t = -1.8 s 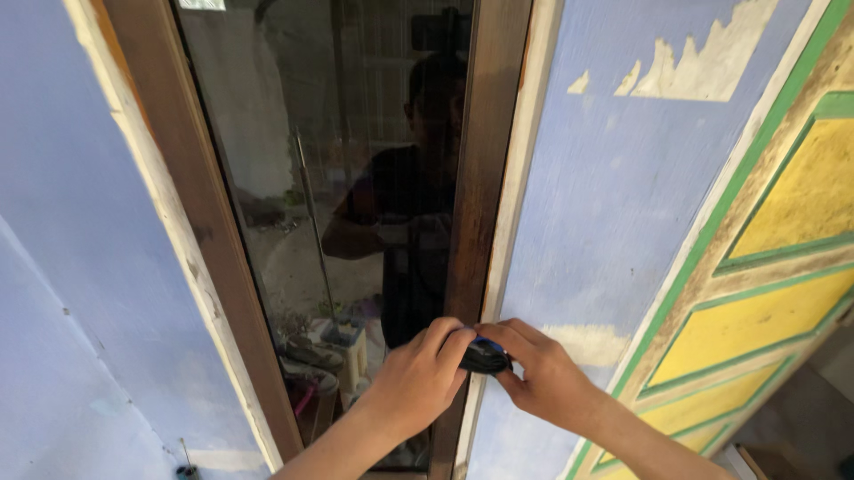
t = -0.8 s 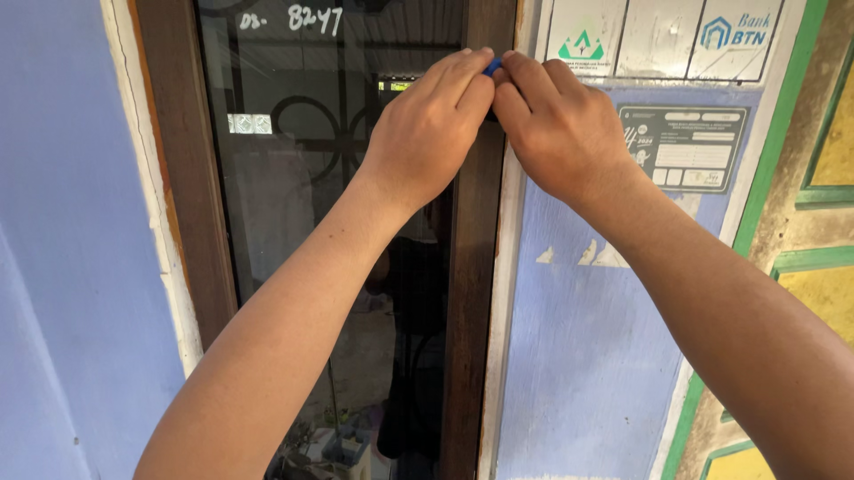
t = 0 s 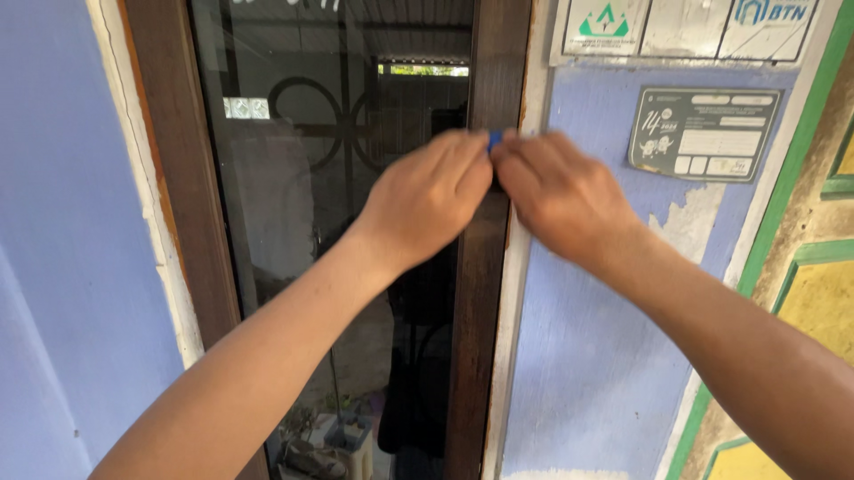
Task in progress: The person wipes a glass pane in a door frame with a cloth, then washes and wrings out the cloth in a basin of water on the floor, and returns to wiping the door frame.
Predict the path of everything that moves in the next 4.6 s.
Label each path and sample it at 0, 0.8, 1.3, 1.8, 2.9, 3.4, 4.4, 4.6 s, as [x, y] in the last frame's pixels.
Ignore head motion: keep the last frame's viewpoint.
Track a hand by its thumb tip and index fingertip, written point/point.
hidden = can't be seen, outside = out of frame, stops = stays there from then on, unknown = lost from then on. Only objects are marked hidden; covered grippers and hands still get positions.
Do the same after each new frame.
blue cloth with black trim: [495, 141] [499, 131] [485, 274] [484, 399] outside outside outside outside
left hand: [477, 170]/[476, 162] [486, 156]/[482, 164] [475, 304]/[472, 299] [475, 431]/[469, 427] outside outside outside outside
right hand: [519, 165]/[506, 156] [527, 175]/[511, 153] [508, 309]/[488, 287] [499, 434]/[486, 410] outside outside outside outside

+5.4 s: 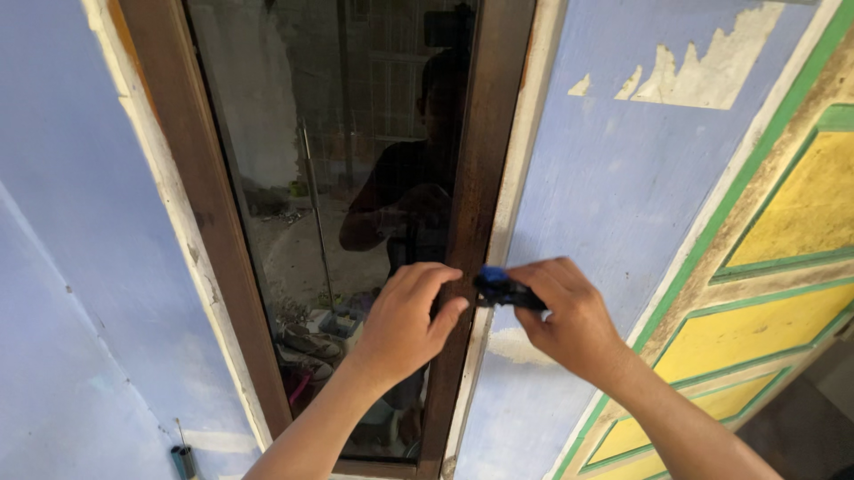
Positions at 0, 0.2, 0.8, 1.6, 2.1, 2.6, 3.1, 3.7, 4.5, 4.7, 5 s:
blue cloth with black trim: [504, 288] [492, 249] [467, 298] [484, 216] [459, 319] [464, 370] [468, 349] [507, 222] outside outside outside
left hand: [463, 306]/[456, 277] [440, 322]/[434, 304] [398, 369]/[391, 355] [471, 244]/[474, 221] [448, 337]/[455, 316] [458, 386]/[439, 351] [463, 357]/[451, 330] [497, 254]/[500, 223] outside outside outside
right hand: [516, 300]/[505, 276] [510, 266]/[493, 250] [458, 324]/[453, 312] [486, 243]/[476, 227] [461, 339]/[454, 331] [466, 382]/[469, 350] [479, 373]/[493, 342] [527, 259]/[518, 240] outside outside outside

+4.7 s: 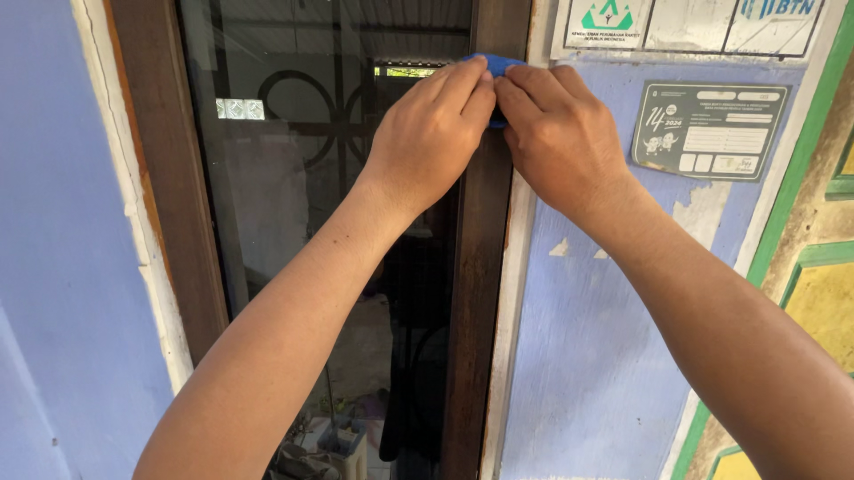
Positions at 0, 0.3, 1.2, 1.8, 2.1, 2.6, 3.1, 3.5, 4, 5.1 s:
blue cloth with black trim: [498, 71] [493, 83] [480, 238] [471, 269] [482, 176] [498, 155] [488, 204] [496, 140] [474, 346] [475, 395]
left hand: [483, 92]/[482, 77] [481, 103]/[479, 103] [469, 269]/[470, 258] [459, 297]/[458, 282] [465, 213]/[467, 200] [478, 192]/[482, 177] [476, 227]/[476, 221] [477, 169]/[476, 177] [462, 377]/[461, 368] [468, 421]/[466, 413]
right hand: [522, 113]/[502, 84] [526, 124]/[504, 102] [498, 276]/[485, 255] [489, 298]/[475, 280] [501, 221]/[487, 197] [519, 201]/[504, 175] [508, 229]/[497, 216] [515, 187]/[502, 164] [490, 378]/[482, 364] [483, 415]/[481, 416]

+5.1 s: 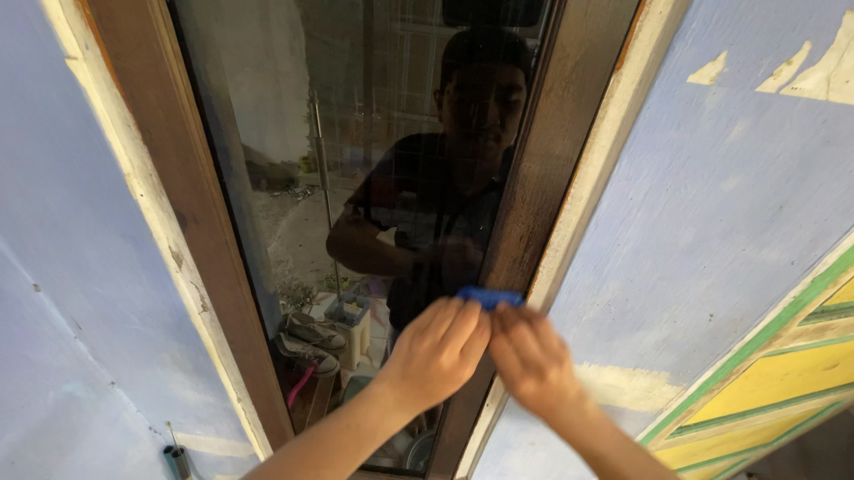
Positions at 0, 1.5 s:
blue cloth with black trim: [490, 299] [463, 404]
left hand: [481, 324]/[480, 316] [451, 429]/[454, 421]
right hand: [495, 318]/[493, 320] [467, 432]/[462, 420]

